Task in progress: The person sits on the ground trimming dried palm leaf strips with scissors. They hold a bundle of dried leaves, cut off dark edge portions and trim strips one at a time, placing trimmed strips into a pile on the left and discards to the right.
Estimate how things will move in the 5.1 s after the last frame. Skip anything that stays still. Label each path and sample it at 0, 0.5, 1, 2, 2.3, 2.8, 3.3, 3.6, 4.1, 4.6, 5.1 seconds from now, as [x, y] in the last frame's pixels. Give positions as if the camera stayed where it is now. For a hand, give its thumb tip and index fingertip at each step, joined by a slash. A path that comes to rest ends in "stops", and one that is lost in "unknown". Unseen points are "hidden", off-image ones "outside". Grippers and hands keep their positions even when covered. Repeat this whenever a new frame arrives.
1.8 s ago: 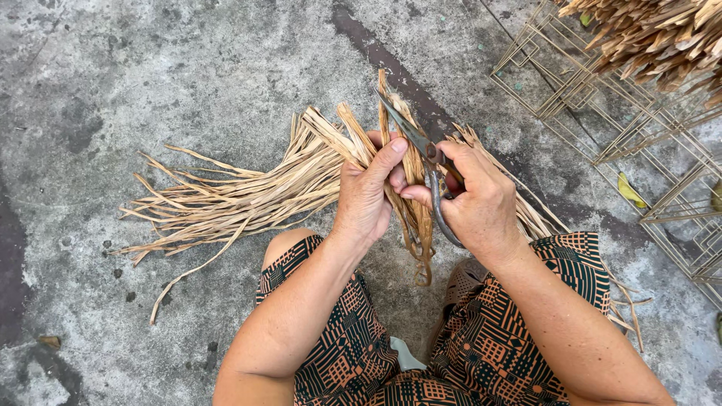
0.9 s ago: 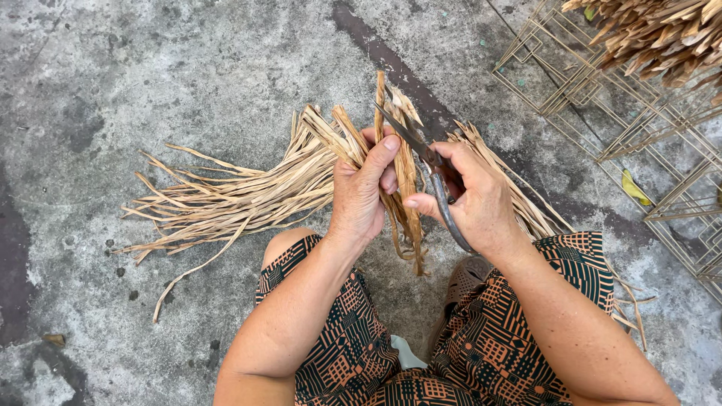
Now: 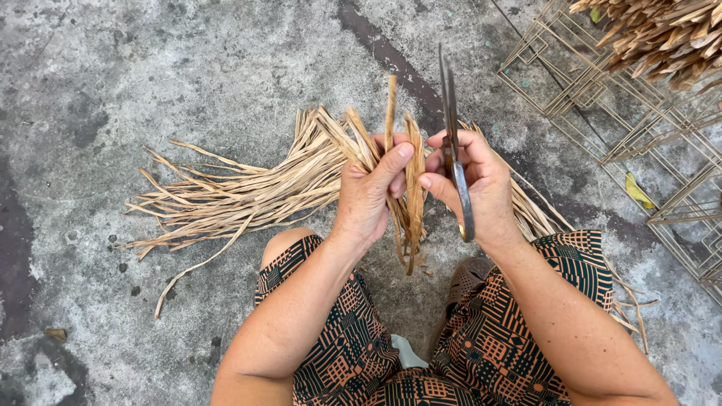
large metal scissors: [452, 147] [483, 125] [473, 154] [502, 130] [494, 137] [489, 144] [468, 167] [487, 153] [485, 144] [434, 165] [431, 169]
bunch of dried leaf strips: [395, 175] [412, 166] [426, 164] [391, 162] [400, 165] [403, 171] [403, 176] [402, 175] [396, 172] [377, 168] [376, 165]
left hand: [403, 149]/[404, 143] [434, 166]/[441, 160] [441, 171]/[438, 157] [422, 157]/[413, 145] [432, 165]/[428, 155] [426, 172]/[424, 167] [426, 173]/[424, 174] [428, 168]/[428, 165] [424, 163]/[423, 153] [396, 144]/[395, 137] [397, 143]/[396, 134]
right hand: [419, 179]/[434, 143] [442, 157]/[455, 130] [428, 180]/[456, 141] [463, 161]/[480, 127] [455, 173]/[465, 132] [442, 173]/[464, 135] [439, 180]/[456, 143] [447, 172]/[465, 140] [438, 174]/[461, 132] [406, 205]/[432, 150] [405, 203]/[421, 159]

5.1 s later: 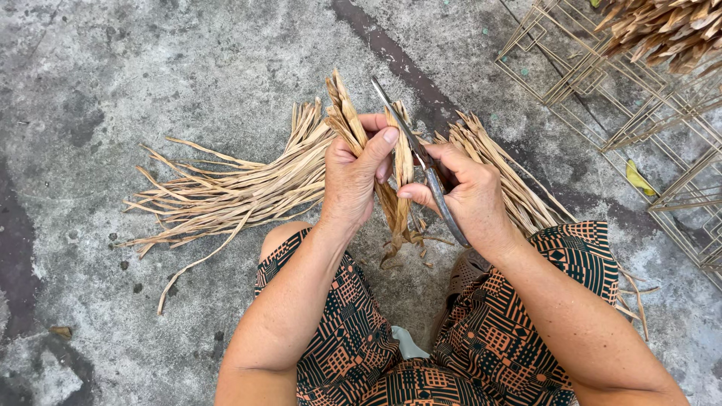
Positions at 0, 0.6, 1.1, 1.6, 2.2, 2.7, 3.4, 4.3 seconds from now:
large metal scissors: [425, 160] [457, 136] [430, 153] [427, 157] [446, 137] [410, 163] hidden [540, 217]
bunch of dried leaf strips: [370, 158] [387, 166] [373, 161] [372, 160] [395, 161] [391, 159] hidden hidden
left hand: [391, 135]/[390, 125] [411, 155]/[412, 145] [396, 142]/[394, 138] [393, 139]/[394, 132] [417, 151]/[415, 132] [379, 133]/[396, 99] [336, 127]/[347, 104] [332, 194]/[329, 185]
right hand: [400, 196]/[416, 151] [420, 170]/[434, 138] [402, 189]/[430, 140] [397, 191]/[421, 148] [416, 167]/[429, 135] [393, 185]/[409, 125] unknown

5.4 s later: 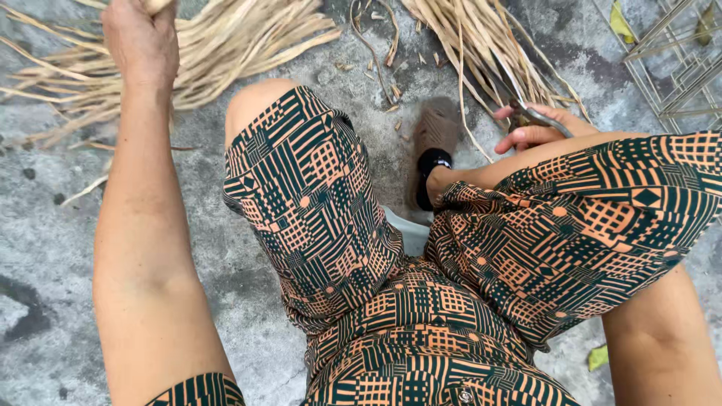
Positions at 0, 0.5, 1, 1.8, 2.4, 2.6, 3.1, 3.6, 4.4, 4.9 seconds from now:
large metal scissors: [523, 114] [530, 98] [523, 87] outside outside outside outside outside outside outside
right hand: [518, 136]/[500, 120] [530, 114]/[503, 106] [513, 106]/[507, 86] outside outside outside outside outside outside outside

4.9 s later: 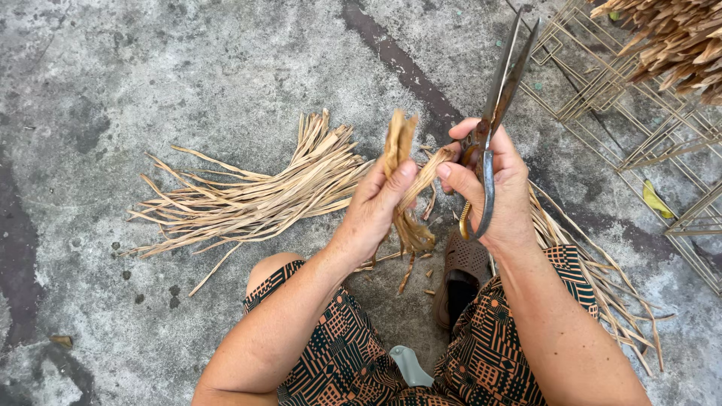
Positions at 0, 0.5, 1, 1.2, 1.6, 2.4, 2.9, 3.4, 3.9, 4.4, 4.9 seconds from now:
large metal scissors: [484, 133] [486, 142] [489, 144] [496, 144] [480, 153] [444, 169] [423, 177] [430, 180] [451, 162] [488, 149] [495, 132]
bunch of dried leaf strips: [402, 180] [393, 183] [397, 192] [392, 186] [392, 187] [371, 180] [364, 175] [368, 175] [405, 180] [411, 168] [429, 171]
left hand: [410, 170]/[415, 152] [425, 185]/[421, 172] [428, 188]/[436, 178] [424, 183]/[428, 174] [421, 186]/[420, 175] [397, 165]/[396, 156] [389, 157]/[389, 148] [391, 156]/[391, 150] [421, 172]/[427, 157] [417, 174]/[407, 163] [432, 187]/[432, 175]
right hand: [438, 169]/[457, 132] [438, 176]/[459, 135] [444, 173]/[461, 134] [443, 172]/[466, 131] [432, 180]/[453, 141] [409, 204]/[434, 148] [398, 219]/[421, 167] [403, 209]/[417, 170] [420, 181]/[438, 144] [435, 173]/[469, 134] [448, 160]/[471, 124]

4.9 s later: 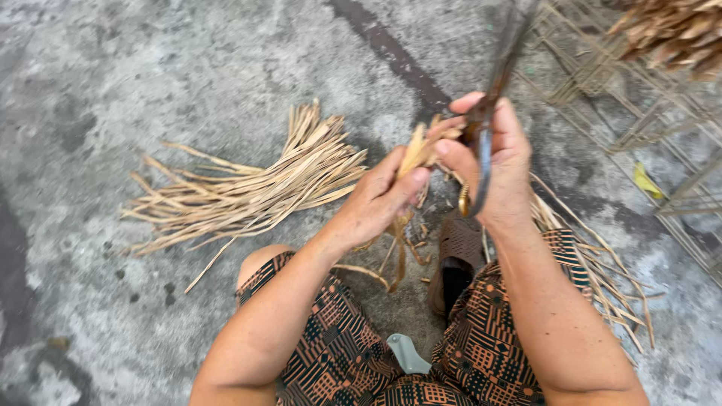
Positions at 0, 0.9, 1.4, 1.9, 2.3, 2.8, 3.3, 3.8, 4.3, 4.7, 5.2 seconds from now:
large metal scissors: [483, 115] [480, 140] [501, 143] [515, 145] [523, 146] [490, 147] [481, 138] [462, 131] [455, 122] [506, 119] [529, 117]
bunch of dried leaf strips: [417, 158] [454, 118] [600, 169] outside [541, 176] hidden hidden hidden hidden hidden hidden
bunch of dried leaf strips: hidden hidden hidden hidden hidden hidden hidden [297, 160] [267, 92] [429, 171] [431, 171]
left hand: [421, 173]/[421, 162] [442, 190]/[437, 134] [424, 211]/[426, 171] [386, 151]/[377, 126] [299, 137]/[290, 120] [327, 196]/[324, 190] [335, 211]/[326, 198] [304, 173]/[293, 174] [286, 123]/[279, 101] [436, 186]/[447, 180] [438, 180]/[451, 160]

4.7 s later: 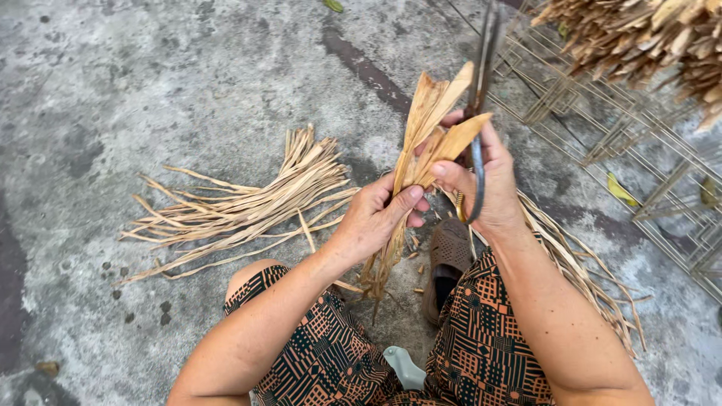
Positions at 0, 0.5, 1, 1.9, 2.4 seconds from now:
large metal scissors: [473, 124] [493, 123] [489, 128] [478, 133] [431, 154]
bunch of dried leaf strips: [411, 175] [412, 174] [403, 176] [410, 173] [390, 159]
left hand: [418, 189]/[429, 184] [419, 182]/[431, 166] [410, 177]/[418, 166] [416, 174]/[429, 167] [390, 154]/[404, 158]
right hand: [437, 167]/[452, 122] [449, 167]/[462, 122] [444, 167]/[462, 122] [442, 166]/[462, 123] [401, 195]/[434, 146]

